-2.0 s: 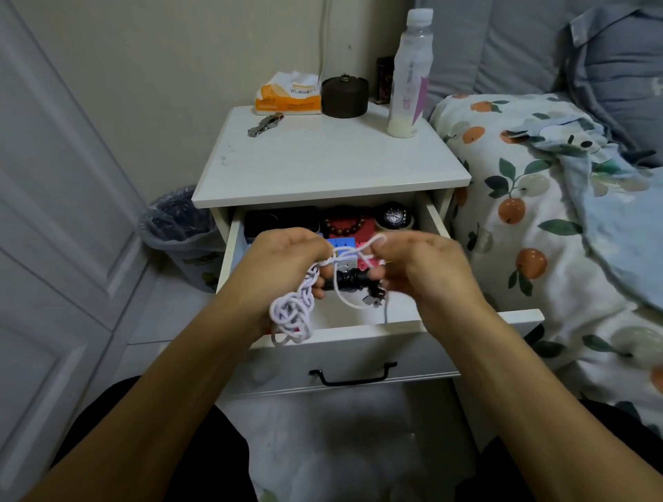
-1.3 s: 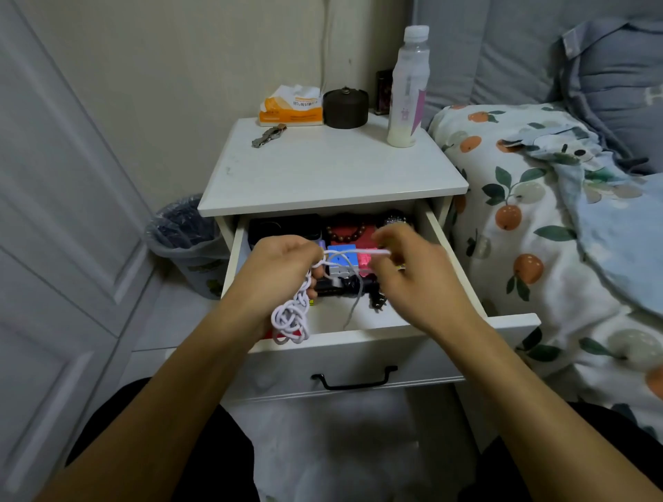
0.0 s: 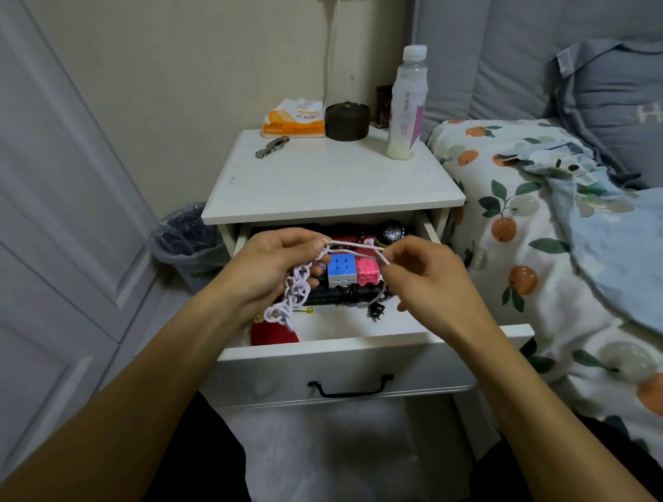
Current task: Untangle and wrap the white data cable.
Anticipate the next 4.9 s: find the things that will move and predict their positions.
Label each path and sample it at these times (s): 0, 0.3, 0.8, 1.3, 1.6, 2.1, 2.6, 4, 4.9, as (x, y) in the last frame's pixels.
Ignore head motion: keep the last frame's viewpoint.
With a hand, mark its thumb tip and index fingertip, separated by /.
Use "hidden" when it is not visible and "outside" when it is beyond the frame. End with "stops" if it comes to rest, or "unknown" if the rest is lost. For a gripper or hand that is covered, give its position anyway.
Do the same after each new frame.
white data cable: (298, 284) (317, 290) (305, 321) (322, 381) (309, 392) (343, 357) (336, 366) (351, 356) (342, 383)
left hand: (322, 247)/(331, 244) (328, 259)/(343, 246) (331, 290)/(341, 281) (345, 342)/(353, 335) (343, 349)/(349, 346) (333, 340)/(343, 344) (332, 318)/(336, 323) (299, 299)/(314, 307) (349, 340)/(360, 329)
right hand: (384, 264)/(379, 271) (378, 255)/(394, 270) (371, 297)/(358, 307) (352, 339)/(347, 337) (351, 345)/(345, 344) (342, 358)/(343, 350) (357, 330)/(359, 332) (373, 320)/(374, 327) (366, 325)/(365, 326)

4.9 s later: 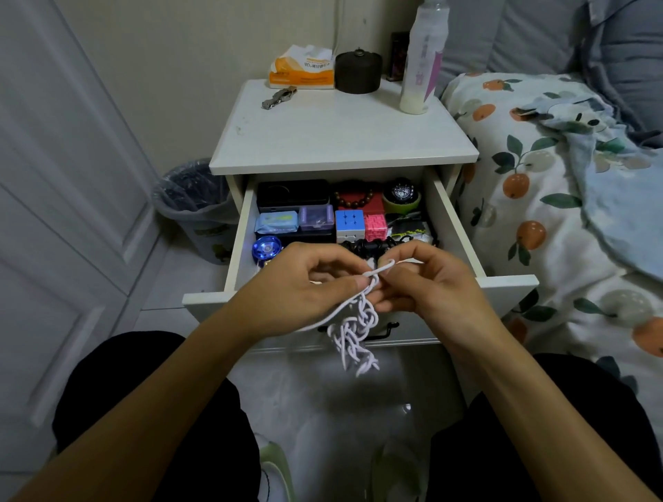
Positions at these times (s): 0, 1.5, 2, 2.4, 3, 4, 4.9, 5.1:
white data cable: (357, 319) (371, 329) (343, 322) (347, 308) (344, 296) (356, 305) (377, 297) (382, 304)
left hand: (365, 279)/(376, 270) (368, 283)/(357, 285) (380, 291)/(378, 288) (376, 273)/(384, 268) (374, 267)/(385, 261) (371, 271)/(378, 267) (372, 283)/(381, 272) (381, 274)/(399, 265)
right hand: (381, 267)/(380, 268) (384, 276)/(389, 289) (387, 278)/(400, 297) (386, 269)/(385, 276) (392, 261)/(383, 265) (400, 247)/(391, 260) (437, 230)/(423, 257) (431, 234)/(418, 256)

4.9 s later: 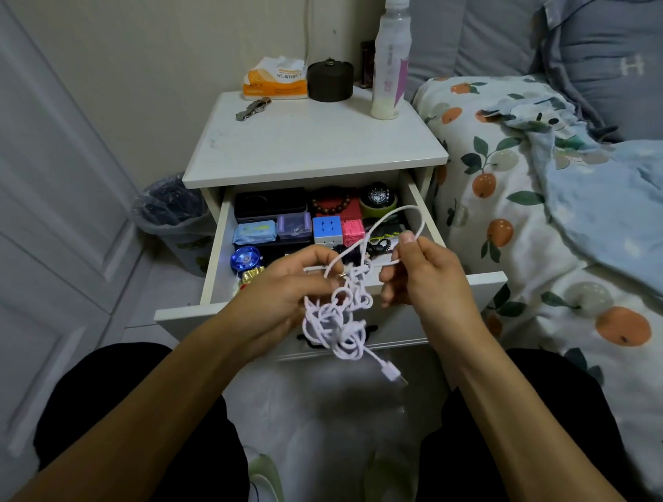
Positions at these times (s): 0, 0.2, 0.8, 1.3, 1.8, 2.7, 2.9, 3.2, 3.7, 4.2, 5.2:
white data cable: (346, 303) (352, 309) (317, 309) (302, 299) (283, 272) (341, 267) (342, 276) (339, 285) (316, 337) (343, 331) (340, 320)
left hand: (340, 289)/(346, 278) (348, 280)/(364, 270) (343, 295)/(355, 286) (332, 265)/(344, 280) (294, 242)/(303, 253) (324, 277)/(332, 259) (325, 281)/(332, 260) (333, 286)/(345, 270) (337, 320)/(335, 312) (332, 293)/(334, 291) (335, 283)/(352, 268)
right hand: (402, 234)/(391, 261) (397, 238)/(385, 260) (401, 236)/(385, 258) (354, 261)/(346, 271) (360, 268)/(351, 270) (378, 263)/(366, 271) (372, 266)/(357, 266) (372, 278)/(360, 268) (344, 311)/(337, 305) (352, 293)/(357, 291) (352, 284)/(355, 287)

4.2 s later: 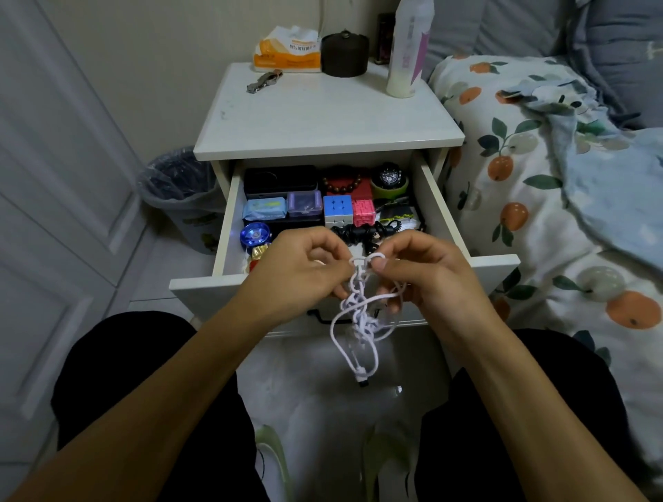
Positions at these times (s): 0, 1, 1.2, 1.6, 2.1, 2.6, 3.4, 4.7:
white data cable: (359, 304) (357, 294) (356, 285) (363, 288) (355, 294) (384, 313) (385, 309) (345, 290)
left hand: (349, 268)/(351, 265) (353, 258)/(369, 244) (308, 221)/(321, 226) (315, 219)/(326, 224) (339, 234)/(357, 237) (353, 240)/(372, 237) (311, 241)/(329, 245) (333, 250)/(343, 255)
right hand: (371, 267)/(375, 266) (370, 259)/(373, 262) (379, 252)/(383, 258) (376, 255)/(377, 260) (375, 258)/(368, 260) (375, 245)/(373, 251) (381, 256)/(381, 269) (374, 270)/(381, 229)

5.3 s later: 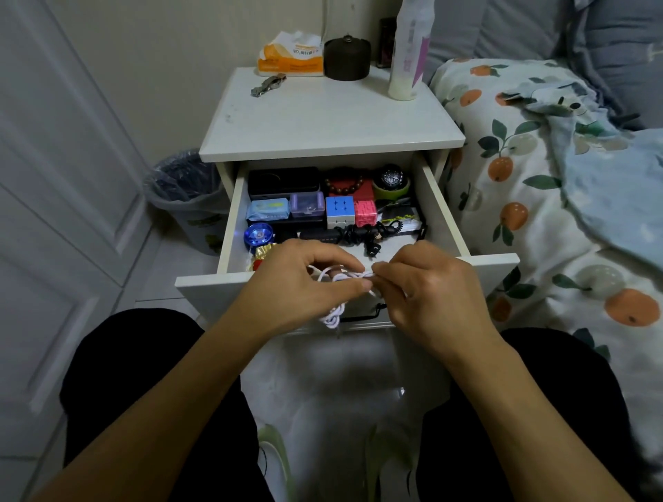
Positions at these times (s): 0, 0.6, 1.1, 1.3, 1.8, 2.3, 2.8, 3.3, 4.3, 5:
white data cable: (337, 282) (335, 302) (334, 292) (335, 297) (329, 295) (327, 294) (326, 297) (317, 307) (327, 301) (338, 289)
left hand: (372, 281)/(368, 270) (347, 272)/(364, 265) (350, 263)/(365, 258) (346, 264)/(360, 263) (342, 267)/(348, 268) (339, 269)/(350, 269) (332, 273)/(342, 275) (331, 269)/(343, 272) (335, 269)/(349, 267) (333, 263)/(344, 263)
right hand: (378, 276)/(383, 278) (374, 264)/(375, 263) (385, 251)/(380, 248) (386, 251)/(385, 252) (381, 256)/(374, 245) (383, 255)/(381, 237) (417, 238)/(407, 235) (407, 246)/(403, 242) (365, 276)/(373, 262) (384, 265)/(373, 281)

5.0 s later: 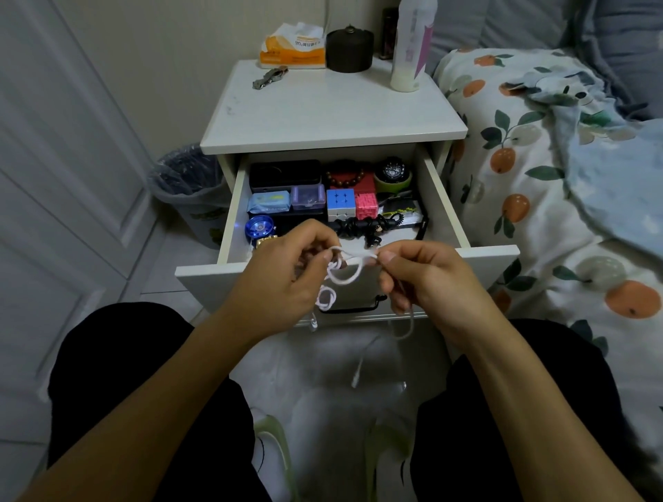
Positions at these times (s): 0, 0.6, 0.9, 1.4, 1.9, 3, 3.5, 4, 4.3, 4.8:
white data cable: (334, 278) (333, 293) (325, 280) (314, 305) (315, 279) (331, 272) (346, 275) (353, 281) (358, 271) (376, 296)
left hand: (329, 252)/(340, 252) (343, 275)/(354, 260) (335, 287)/(344, 274) (326, 275)/(332, 269) (343, 283)/(347, 274) (327, 234)/(339, 221) (339, 258)/(357, 247) (344, 255)/(354, 253) (307, 223)/(316, 205) (299, 249)/(310, 256)
right hand: (381, 255)/(369, 270) (368, 256)/(366, 261) (362, 259)/(364, 275) (354, 273)/(360, 244) (356, 279)/(345, 267) (359, 242)/(362, 249) (355, 251)/(356, 257) (361, 253)/(363, 259) (371, 245)/(371, 252) (385, 250)/(382, 257)

